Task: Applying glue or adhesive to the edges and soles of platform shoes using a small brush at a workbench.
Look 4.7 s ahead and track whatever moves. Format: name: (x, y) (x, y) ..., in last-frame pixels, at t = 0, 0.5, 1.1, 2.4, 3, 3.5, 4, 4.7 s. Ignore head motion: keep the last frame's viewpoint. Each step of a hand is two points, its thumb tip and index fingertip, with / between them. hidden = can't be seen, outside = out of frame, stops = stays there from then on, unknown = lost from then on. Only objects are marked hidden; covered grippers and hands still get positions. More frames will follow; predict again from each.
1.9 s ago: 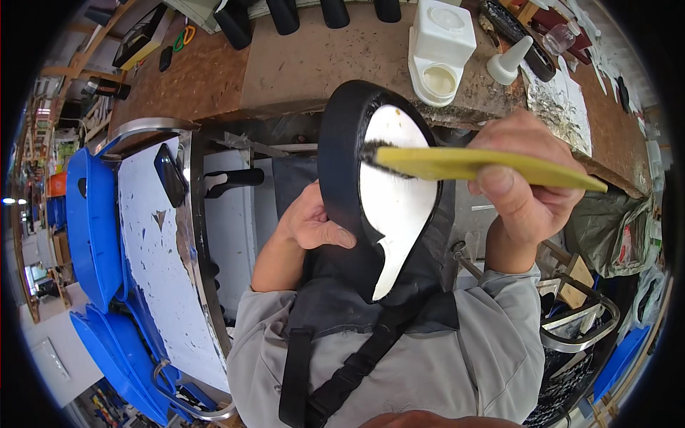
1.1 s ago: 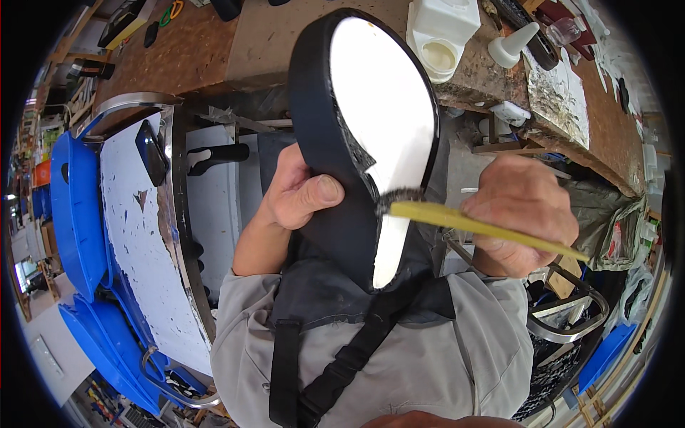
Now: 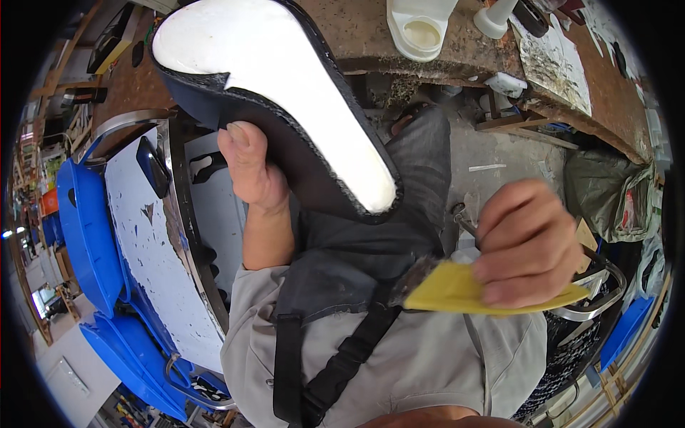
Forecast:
yellow glue brush: (482, 291) (485, 295) (472, 90) (501, 140) (494, 170) (472, 106) (372, 129) (410, 120)
black and white wedge sole: (284, 107) (281, 102) (310, 122) (257, 94) (277, 106) (261, 91) (229, 61) (226, 201)
left hand: (240, 139)/(240, 96) (223, 123)/(241, 75) (290, 175)/(279, 88) (234, 86)/(255, 75) (241, 95)/(261, 94) (239, 125)/(259, 78) (335, 125)/(251, 68) (230, 190)/(221, 207)
right hand: (493, 276)/(487, 274) (485, 274)/(484, 275) (445, 105)/(420, 69) (508, 156)/(502, 111) (482, 188)/(482, 139) (449, 100)/(432, 79) (345, 147)/(346, 129) (377, 129)/(372, 116)

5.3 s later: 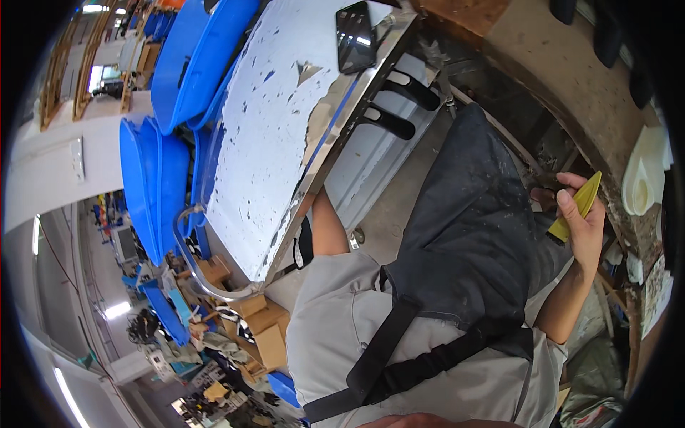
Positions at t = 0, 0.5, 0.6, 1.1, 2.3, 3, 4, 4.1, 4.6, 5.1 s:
yellow glue brush: (574, 209) (562, 202) (566, 209) (597, 234) (645, 226) (645, 241) (643, 337) (636, 340) (615, 352) (597, 371)
black and white wedge sole: hidden hidden hidden (454, 157) (563, 154) (582, 205) (578, 252) (578, 252) (594, 251) (592, 268)
black and white wedge sole: hidden hidden hidden (439, 110) outside stops
left hand: (299, 172)/(300, 159) (336, 174)/(322, 168) (341, 187)/(322, 182) (406, 206)/(386, 157) (572, 186)/(583, 150) (579, 202)/(588, 168) (560, 239)/(585, 231) (568, 235)/(586, 213) (589, 235)/(603, 228) (592, 246)/(616, 219)
right hand: (564, 196)/(563, 181) (546, 187)/(547, 171) (551, 193)/(550, 177) (603, 218)/(591, 208) (645, 222)/(643, 215) (647, 236)/(642, 234) (637, 330)/(646, 320) (631, 334)/(639, 324) (607, 346)/(620, 335) (585, 371)/(603, 355)

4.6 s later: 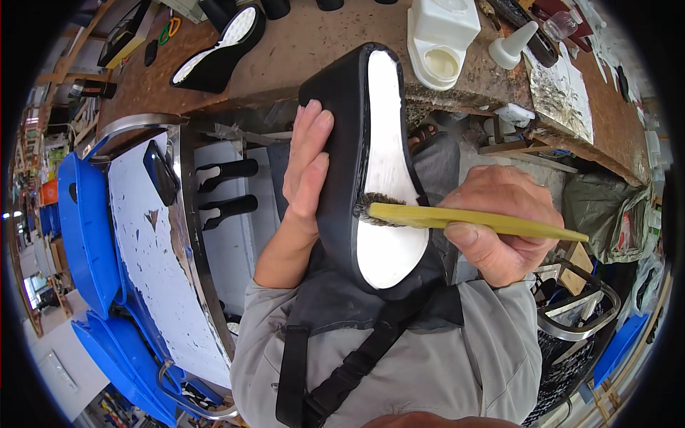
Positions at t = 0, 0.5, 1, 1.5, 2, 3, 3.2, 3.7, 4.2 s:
yellow glue brush: (469, 219) (470, 257) (469, 292) (488, 241) (468, 260) (461, 215) (467, 238) (470, 265) (473, 250)
black and white wedge sole: (366, 171) (384, 182) (391, 214) (381, 225) (352, 203) (362, 189) (367, 189) (346, 173) (314, 157)
left hand: (364, 162)/(326, 157) (374, 166)/(344, 131) (390, 194)/(379, 140) (395, 211)/(395, 153) (370, 209)/(371, 143) (350, 267)/(366, 178) (353, 268)/(368, 183) (337, 234)/(344, 162) (329, 212)/(307, 147)
right hand: (446, 227)/(448, 203) (452, 271)/(453, 239) (451, 305)/(457, 275) (478, 276)/(474, 247) (473, 316)/(462, 272) (441, 233)/(451, 189) (439, 267)/(455, 216) (455, 274)/(455, 252) (451, 286)/(462, 261)

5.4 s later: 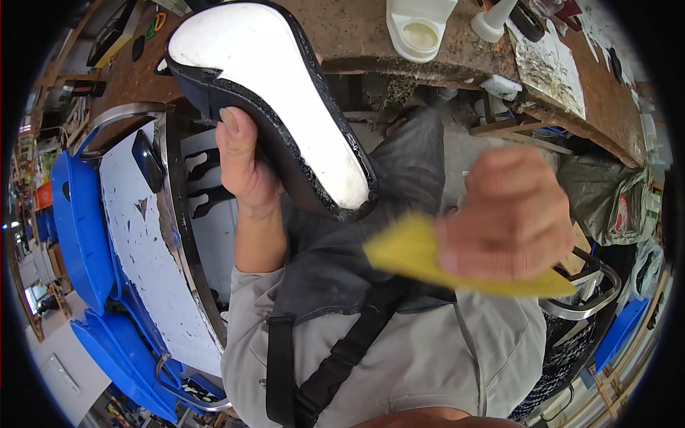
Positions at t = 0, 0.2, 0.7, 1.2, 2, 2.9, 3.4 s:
yellow glue brush: (460, 262) (468, 214) (477, 82) (501, 117) (395, 119) (390, 117) (366, 100)
black and white wedge sole: (276, 109) (279, 104) (303, 132) (288, 78) (247, 152) (222, 230) (222, 230)
left hand: (220, 110)/(259, 55) (218, 104)/(278, 43) (264, 151)/(302, 100) (267, 92)/(310, 49) (290, 173)/(272, 151) (232, 224)/(228, 247) (300, 167)/(290, 154)
right hand: (461, 255)/(458, 252) (473, 244)/(469, 237) (444, 104)/(417, 61) (479, 108)/(470, 104) (371, 112)/(366, 110) (389, 103)/(374, 104) (389, 80)/(356, 73)

